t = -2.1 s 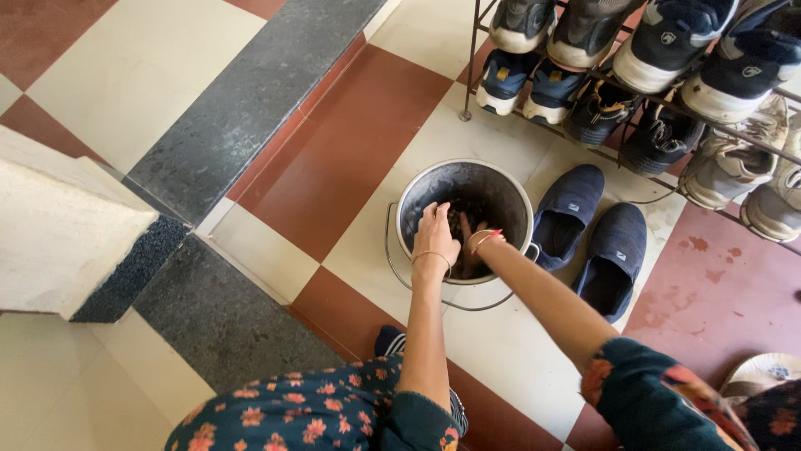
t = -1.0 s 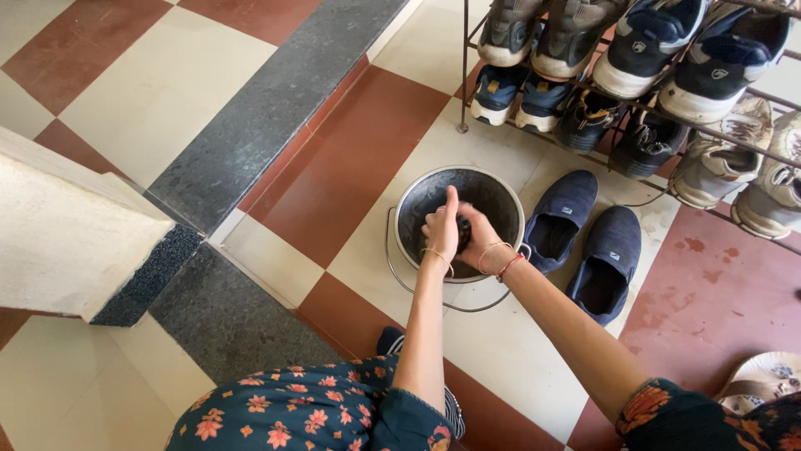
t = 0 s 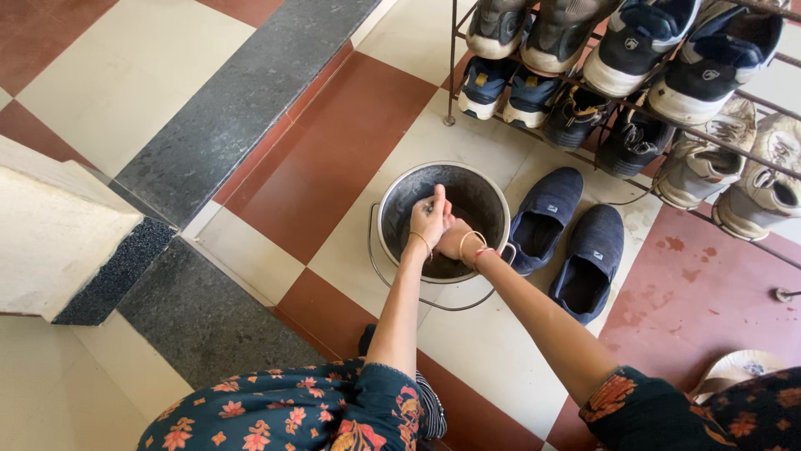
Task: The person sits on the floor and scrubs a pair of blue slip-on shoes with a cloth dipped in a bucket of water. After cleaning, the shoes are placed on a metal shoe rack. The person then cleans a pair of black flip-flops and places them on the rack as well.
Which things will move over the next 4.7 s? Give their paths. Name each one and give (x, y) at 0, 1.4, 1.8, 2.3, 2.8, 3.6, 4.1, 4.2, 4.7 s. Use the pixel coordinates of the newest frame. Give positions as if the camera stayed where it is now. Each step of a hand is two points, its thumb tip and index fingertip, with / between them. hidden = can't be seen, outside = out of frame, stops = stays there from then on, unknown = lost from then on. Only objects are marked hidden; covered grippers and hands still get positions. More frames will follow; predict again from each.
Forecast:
dark checked cloth: (438, 215) (444, 231) (468, 225) (500, 218) (538, 209) (718, 301) (598, 264) (596, 264) (588, 258)
navy blue slip-on shoe: (543, 219) (543, 219) (543, 219) (543, 219) (543, 219) (598, 265) (574, 266) stops
navy blue slip-on shoe: (588, 263) (588, 263) (588, 263) (588, 263) (588, 263) (744, 328) (791, 323) stops
left hand: (440, 184)/(447, 212) (425, 173)/(436, 214) (421, 178)/(434, 217) (429, 187)/(437, 214) (519, 168)/(526, 173) (552, 287)/(565, 274) (572, 258)/(577, 259) (573, 258)/(576, 256) (569, 270)/(575, 259)
right hand: (433, 250)/(439, 239) (426, 243)/(441, 233) (440, 249)/(450, 249) (443, 248)/(452, 246) (528, 234)/(556, 198) (734, 322)/(756, 309) (578, 279)/(601, 251) (604, 278)/(618, 252) (584, 282)/(587, 256)

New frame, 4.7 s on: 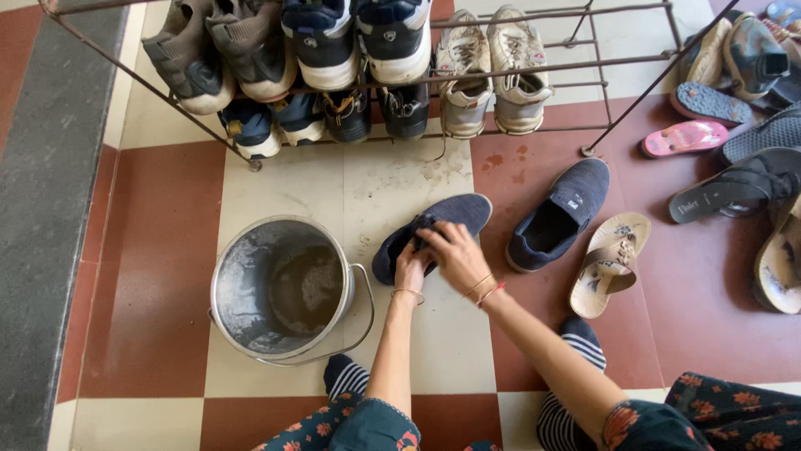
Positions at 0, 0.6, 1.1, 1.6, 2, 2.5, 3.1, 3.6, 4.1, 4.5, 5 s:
dark checked cloth: (425, 233) (442, 226) (437, 234) (439, 238) (410, 245) (435, 237) (451, 234) (497, 159) (481, 189) (441, 221) (457, 208)
navy blue slip-on shoe: (432, 234) (429, 236) (428, 246) (429, 249) (435, 247) (433, 252) (428, 248) (457, 197) (453, 212) (429, 216) (436, 226)
left hand: (428, 244)/(429, 231) (434, 244)/(426, 236) (432, 261)/(428, 253) (431, 260)/(427, 256) (436, 270)/(432, 264) (440, 270)/(437, 267) (432, 246)/(425, 242) (444, 215)/(437, 207) (441, 219)/(433, 208) (424, 218)/(422, 208) (440, 221)/(430, 204)
right hand: (436, 254)/(423, 233) (454, 240)/(451, 210) (453, 235)/(438, 215) (457, 247)/(441, 225) (433, 266)/(406, 245) (451, 252)/(429, 230) (465, 258)/(447, 229) (488, 174)/(489, 145) (476, 206)/(470, 182) (448, 244)/(440, 222) (463, 225)/(456, 205)

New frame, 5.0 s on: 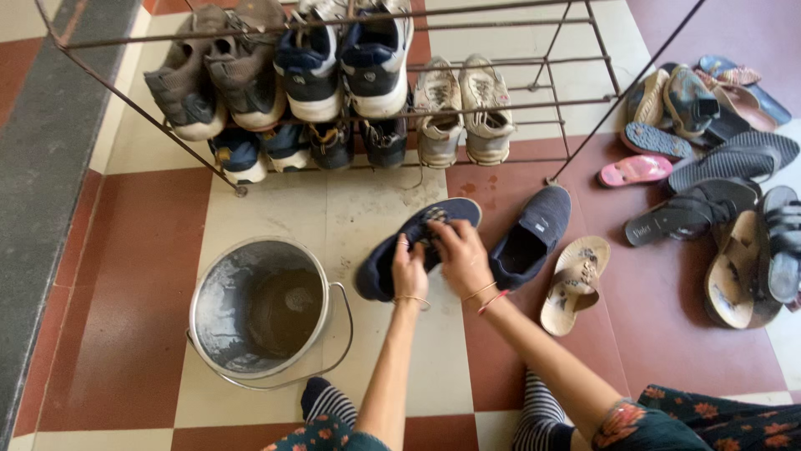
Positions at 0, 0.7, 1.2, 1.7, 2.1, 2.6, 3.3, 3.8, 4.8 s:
dark checked cloth: (434, 225) (442, 249) (418, 293) (410, 256) (399, 228) (384, 199) (396, 221) (439, 230) (436, 199)
navy blue slip-on shoe: (416, 246) (418, 266) (397, 297) (405, 255) (393, 214) (424, 254) (405, 226) (435, 211) (425, 236)
left hand: (419, 240)/(409, 224) (410, 251)/(414, 251) (408, 237)/(401, 237) (380, 226)/(394, 225) (366, 215)/(385, 205) (394, 219)/(407, 209) (375, 210)/(397, 202) (404, 194)/(423, 194) (382, 211)/(436, 201)
right hand: (440, 241)/(434, 222) (429, 257)/(443, 242) (415, 288)/(415, 269) (412, 264)/(411, 239) (416, 248)/(401, 218) (401, 214)/(384, 186) (416, 235)/(400, 205) (439, 247)/(439, 221) (436, 195)/(441, 179)

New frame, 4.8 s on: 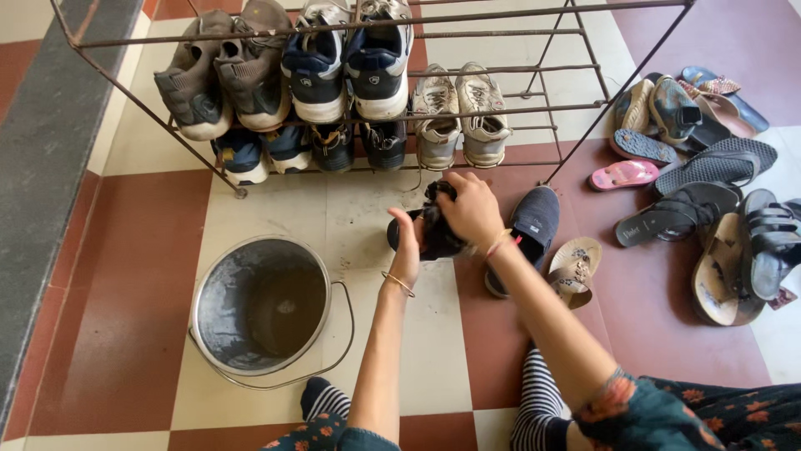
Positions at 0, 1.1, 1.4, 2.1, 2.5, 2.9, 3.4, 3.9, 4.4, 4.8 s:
dark checked cloth: (439, 198) (432, 228) (420, 239) (445, 241) (419, 251) (448, 237) (438, 254) (423, 266) (417, 228) (396, 196)
navy blue slip-on shoe: (428, 234) (423, 255) (416, 262) (418, 263) (429, 257) (414, 250) (410, 245) stops
left hand: (389, 208)/(439, 201) (404, 231)/(413, 236) (398, 250)/(401, 259) (388, 251)/(389, 280) (404, 272)/(396, 282) (443, 292)/(418, 282) (436, 292)/(412, 254) (439, 294)/(416, 261) (438, 292)/(414, 267) (443, 294)/(419, 268)
right hand: (439, 194)/(444, 180) (440, 242)/(439, 222) (422, 243)/(422, 231) (452, 243)/(441, 224) (422, 262)/(419, 248) (446, 231)/(450, 213) (434, 238)/(425, 230) (424, 273)/(415, 262) (418, 245)/(414, 231) (404, 212)/(396, 199)

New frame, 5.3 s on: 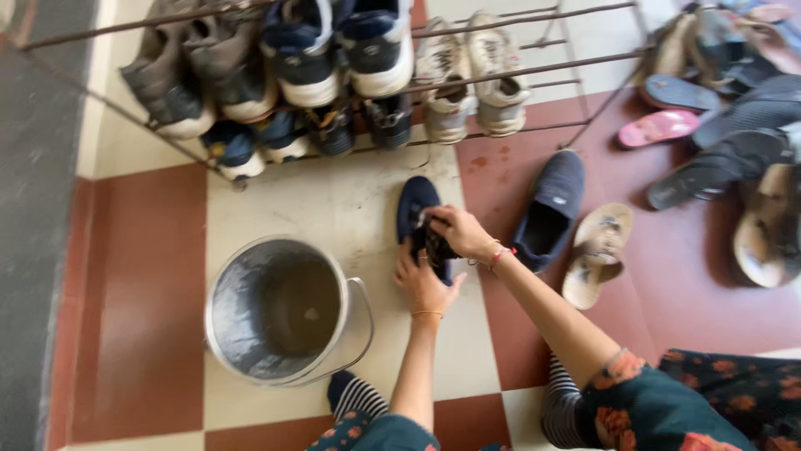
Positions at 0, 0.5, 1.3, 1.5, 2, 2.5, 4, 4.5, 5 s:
dark checked cloth: (437, 238) (560, 201) (455, 219) (501, 182) (454, 225) (489, 184) (462, 253) (486, 196) (459, 226)
navy blue slip-on shoe: (422, 225) (407, 224) (399, 225) stops
navy blue slip-on shoe: (548, 210) (544, 221) (469, 225) (475, 225) (472, 222) (471, 223) (472, 227) (475, 236) (472, 237)
left hand: (460, 275)/(421, 246) (426, 268)/(400, 242) (459, 268)/(450, 236) (463, 268)/(452, 228) (460, 270)/(436, 218) (462, 268)/(437, 221) (458, 269)/(437, 233) (471, 265)/(466, 241) (472, 271)/(470, 248)
right hand: (435, 225)/(427, 212) (555, 213)/(553, 198) (475, 243)/(452, 219) (511, 205)/(492, 179) (477, 249)/(455, 237) (498, 205)/(492, 179) (474, 247)/(480, 233) (499, 220)/(490, 203) (485, 229)/(471, 210)

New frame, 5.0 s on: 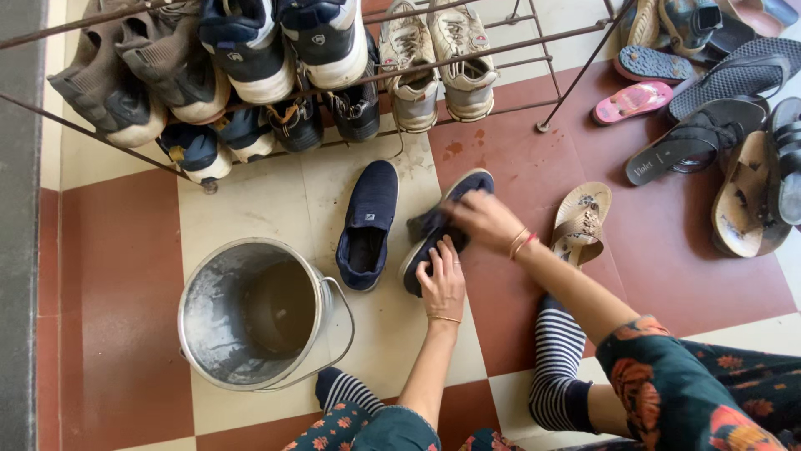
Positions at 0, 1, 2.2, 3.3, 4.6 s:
dark checked cloth: (433, 219) (450, 224) (464, 177) (500, 187) (446, 187)
navy blue slip-on shoe: (448, 229) (448, 228) (448, 232) (440, 218) (467, 230)
left hand: (451, 263)/(447, 241) (451, 265)/(446, 245) (451, 261)/(446, 239) (440, 264)/(429, 252) (419, 215)/(469, 205)
right hand: (460, 220)/(444, 203) (448, 235)/(437, 218) (467, 182)/(459, 164) (516, 165)/(505, 167) (445, 185)/(447, 165)

